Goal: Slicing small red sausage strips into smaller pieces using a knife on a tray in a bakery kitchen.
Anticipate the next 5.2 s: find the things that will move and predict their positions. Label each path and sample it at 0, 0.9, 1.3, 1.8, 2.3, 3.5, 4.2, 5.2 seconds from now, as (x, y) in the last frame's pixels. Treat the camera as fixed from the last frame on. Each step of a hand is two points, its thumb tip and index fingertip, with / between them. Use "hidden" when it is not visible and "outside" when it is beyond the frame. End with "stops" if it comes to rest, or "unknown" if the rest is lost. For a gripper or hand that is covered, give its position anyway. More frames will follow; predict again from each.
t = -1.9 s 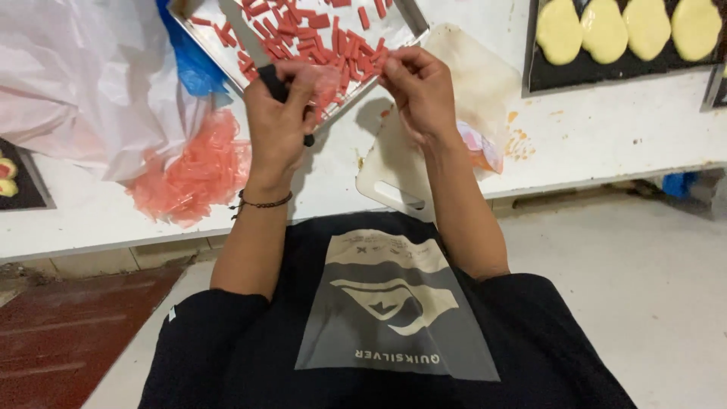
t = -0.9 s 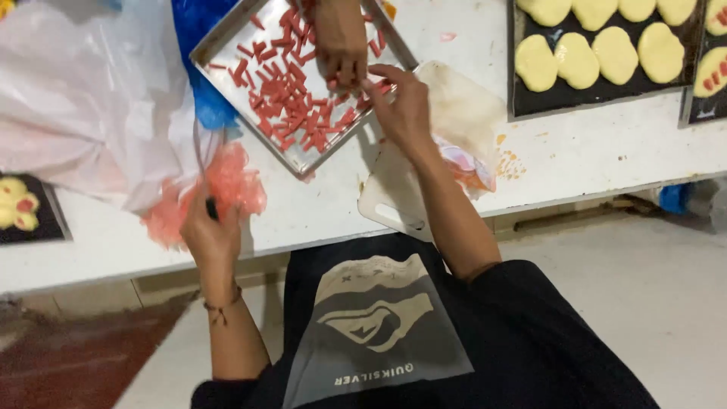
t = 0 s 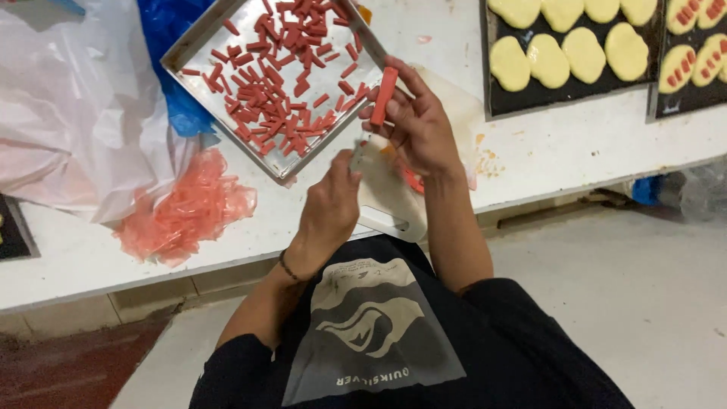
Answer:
black-handled kitchen knife: (357, 157) (387, 165) (401, 159) (421, 147) (434, 142) (362, 130) (336, 137) (323, 134)
red sausage: (384, 97) (410, 132) (421, 134) (443, 124) (446, 115) (367, 98) (340, 106) (346, 124)
left hand: (356, 176)/(353, 153) (391, 180)/(379, 185) (407, 172)/(391, 171) (422, 163)/(412, 161) (441, 150)/(428, 156) (364, 146)/(363, 144) (338, 147)/(345, 150) (299, 142)/(300, 144)
right hand: (387, 104)/(386, 60) (412, 137)/(417, 99) (430, 135)/(427, 103) (450, 120)/(446, 101) (450, 112)/(440, 93) (381, 89)/(356, 72) (344, 108)/(335, 83) (342, 137)/(333, 123)

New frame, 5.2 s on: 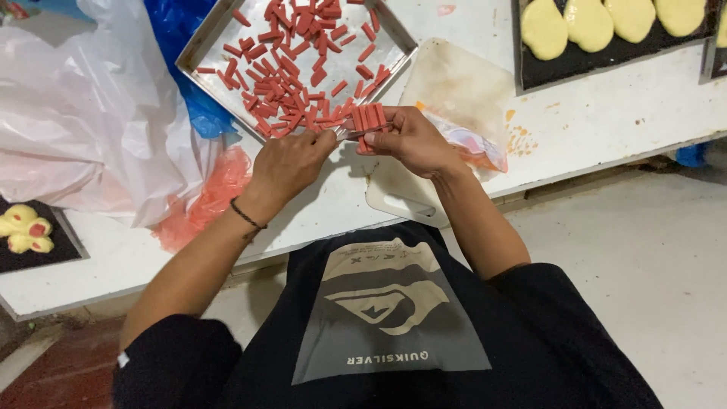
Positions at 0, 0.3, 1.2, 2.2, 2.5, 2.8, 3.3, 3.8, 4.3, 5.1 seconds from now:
black-handled kitchen knife: (343, 133) (311, 105) (275, 55) (255, 124) (163, 196) (200, 215) (191, 195) (374, 110) (381, 133) (394, 127)
red sausage: (367, 123) (338, 124) (343, 120) (338, 126) (343, 100) hidden hidden hidden hidden hidden
translucent pink sausage casing: hidden hidden (330, 105) (316, 132) (252, 196) hidden hidden hidden hidden hidden
red sausage: hidden hidden hidden hidden hidden hidden hidden (399, 56) (398, 77) (406, 89)
left hand: (319, 144)/(321, 145) (291, 122)/(288, 114) (288, 79)/(291, 75) (305, 116)/(305, 121) (237, 180)/(232, 186) (220, 225)/(186, 211) (213, 187)/(198, 172) (377, 143)/(369, 117) (379, 157)/(374, 139) (396, 141)/(389, 138)
right hand: (364, 137)/(353, 122) (335, 123)/(328, 115) (340, 128)/(321, 119) (333, 138)/(332, 124) (338, 111)/(329, 100) outside outside (410, 48)/(403, 11) (407, 74)/(403, 39) (417, 83)/(414, 50)

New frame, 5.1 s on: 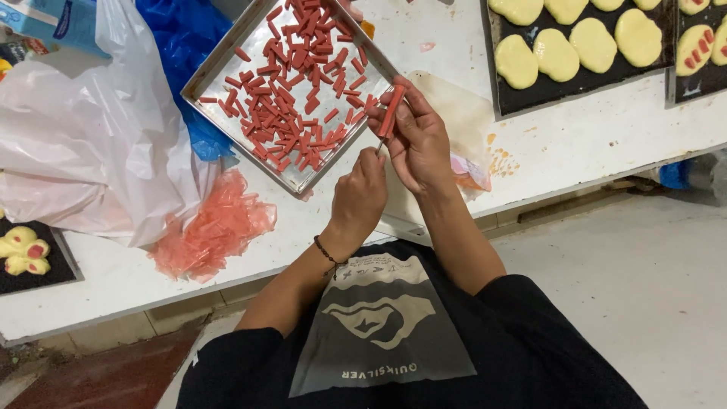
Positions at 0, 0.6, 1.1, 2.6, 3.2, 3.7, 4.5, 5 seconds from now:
black-handled kitchen knife: (381, 145) (391, 133) (393, 144) (404, 163) (404, 165) (403, 163) (374, 168) (361, 167)
red sausage: (391, 111) (406, 103) (410, 120) (421, 140) (419, 139) (414, 138) (404, 153) (385, 147)
left hand: (383, 158)/(377, 156) (395, 156)/(386, 166) (404, 163)/(394, 166) (406, 178)/(393, 184) (410, 181)/(403, 173) (411, 177)/(402, 170) (342, 177)/(349, 173) (323, 185)/(323, 190)
right hand: (400, 106)/(397, 77) (407, 104)/(408, 77) (413, 118)/(408, 98) (423, 136)/(418, 121) (429, 139)/(418, 118) (424, 138)/(413, 120) (406, 166)/(395, 139) (387, 161)/(375, 134)

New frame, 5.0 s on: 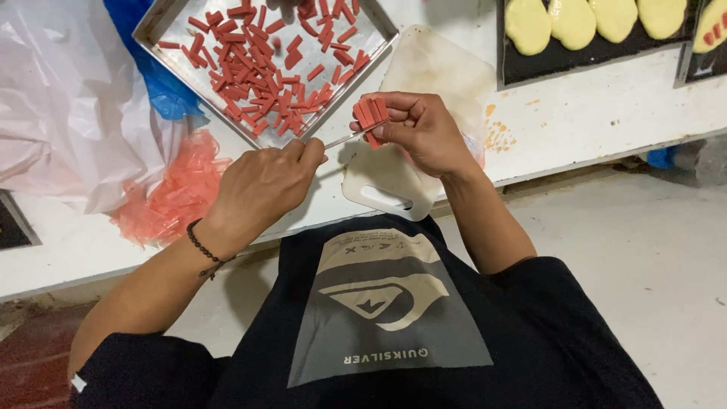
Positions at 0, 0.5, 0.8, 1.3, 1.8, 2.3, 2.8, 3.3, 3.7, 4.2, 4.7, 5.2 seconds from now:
black-handled kitchen knife: (343, 140) (319, 126) (301, 123) (310, 92) (241, 55) (251, 86) (310, 119) (302, 122) (246, 128) (135, 190) (113, 190) (130, 173)
red sausage: (371, 118) (348, 105) (327, 102) (310, 122) (325, 128) (335, 118) (344, 145) (354, 140) (346, 133) (309, 56) hidden hidden
translucent pink sausage casing: hidden hidden hidden hidden (317, 114) (326, 108) (341, 151) (340, 146) (317, 144) (170, 217) hidden hidden
left hand: (299, 160)/(299, 164) (282, 137)/(288, 137) (264, 133)/(271, 132) (327, 133)/(308, 96) (262, 78)/(257, 72) (278, 106)/(269, 90) (356, 149)/(355, 151) (337, 146)/(342, 148) (300, 142)/(306, 146) (170, 212)/(127, 185) (161, 197)/(139, 182) (165, 178)/(160, 169)
right hand: (373, 134)/(361, 102) (350, 122)/(340, 95) (328, 116)/(319, 94) (310, 137)/(299, 123) (323, 133)/(305, 115) (337, 130)/(315, 101) (349, 162)/(359, 123) (346, 122)/(357, 137) (333, 144)/(340, 128) (307, 55)/(295, 46) outside outside

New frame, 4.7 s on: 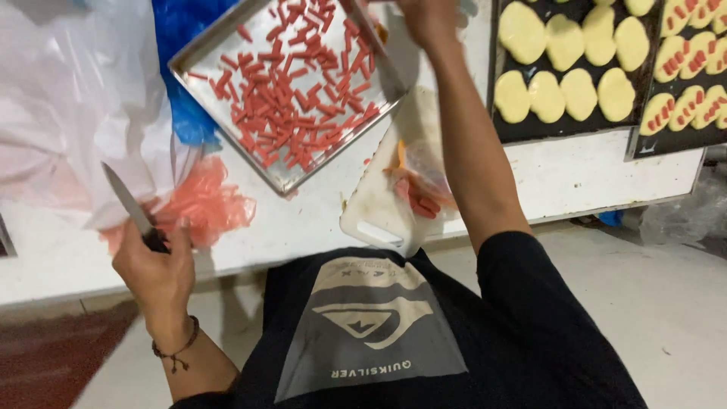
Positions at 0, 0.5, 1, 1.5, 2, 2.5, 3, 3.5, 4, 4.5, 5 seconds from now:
black-handled kitchen knife: (133, 209) (157, 195) (349, 136) (389, 181) (383, 179) (384, 163) (386, 155) (397, 150) (385, 163) (383, 162) (394, 150)
red sausage: hidden hidden (403, 89) (412, 136) (404, 141) (403, 135) (405, 133) (413, 143) stops
left hand: (178, 219)/(158, 203) (191, 202)/(185, 193) (347, 173)/(344, 145) (376, 204)/(374, 197) (376, 200)/(363, 200) (382, 176)/(371, 185) (390, 171)/(376, 173) (391, 177)/(389, 193) (379, 183)/(373, 182) (380, 181)/(374, 180) (386, 171)/(388, 187)
right hand: (410, 3)/(419, 1) outside (419, 58)/(408, 58) (424, 120)/(414, 93) (419, 127)/(405, 106) (420, 121)/(407, 103) (424, 119)/(411, 106) (417, 135)/(411, 111) (414, 138)/(413, 117) (414, 134)/(413, 116) (416, 131)/(409, 115)

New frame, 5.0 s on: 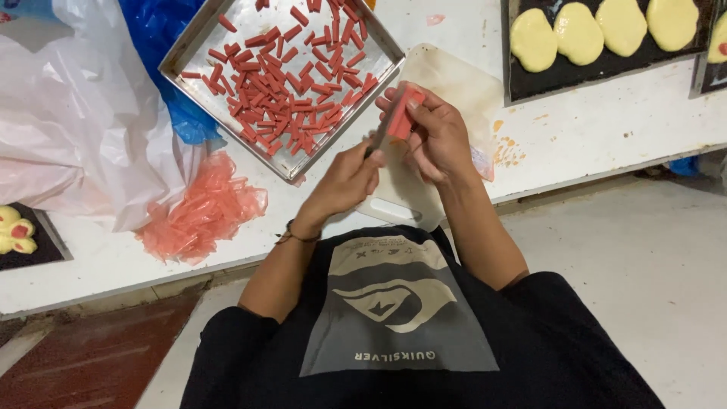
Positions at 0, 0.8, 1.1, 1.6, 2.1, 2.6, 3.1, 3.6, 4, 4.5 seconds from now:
black-handled kitchen knife: (385, 126) (375, 141) (374, 134) (343, 144) (353, 150) (337, 147) (280, 129) (267, 125) (256, 122) (286, 97)
red sausage: (404, 112) (394, 115) (394, 112) (384, 124) (383, 133) (364, 131) (326, 128) (345, 176) (348, 138) (346, 146)
left hand: (377, 150)/(384, 167) (382, 167)/(382, 164) (379, 152)/(380, 150) (318, 157)/(319, 154) (313, 165)/(320, 159) (316, 158)/(314, 166) (271, 139)/(267, 141) (341, 167)/(342, 154) (275, 108)/(266, 90) (337, 127)/(334, 124)
right hand: (408, 102)/(400, 85) (405, 112)/(394, 83) (397, 115)/(390, 86) (381, 142)/(371, 101) (386, 144)/(372, 116) (363, 144)/(352, 123) (326, 139)/(316, 138) (342, 178)/(329, 184) (343, 134)/(344, 145) (341, 152)/(349, 138)

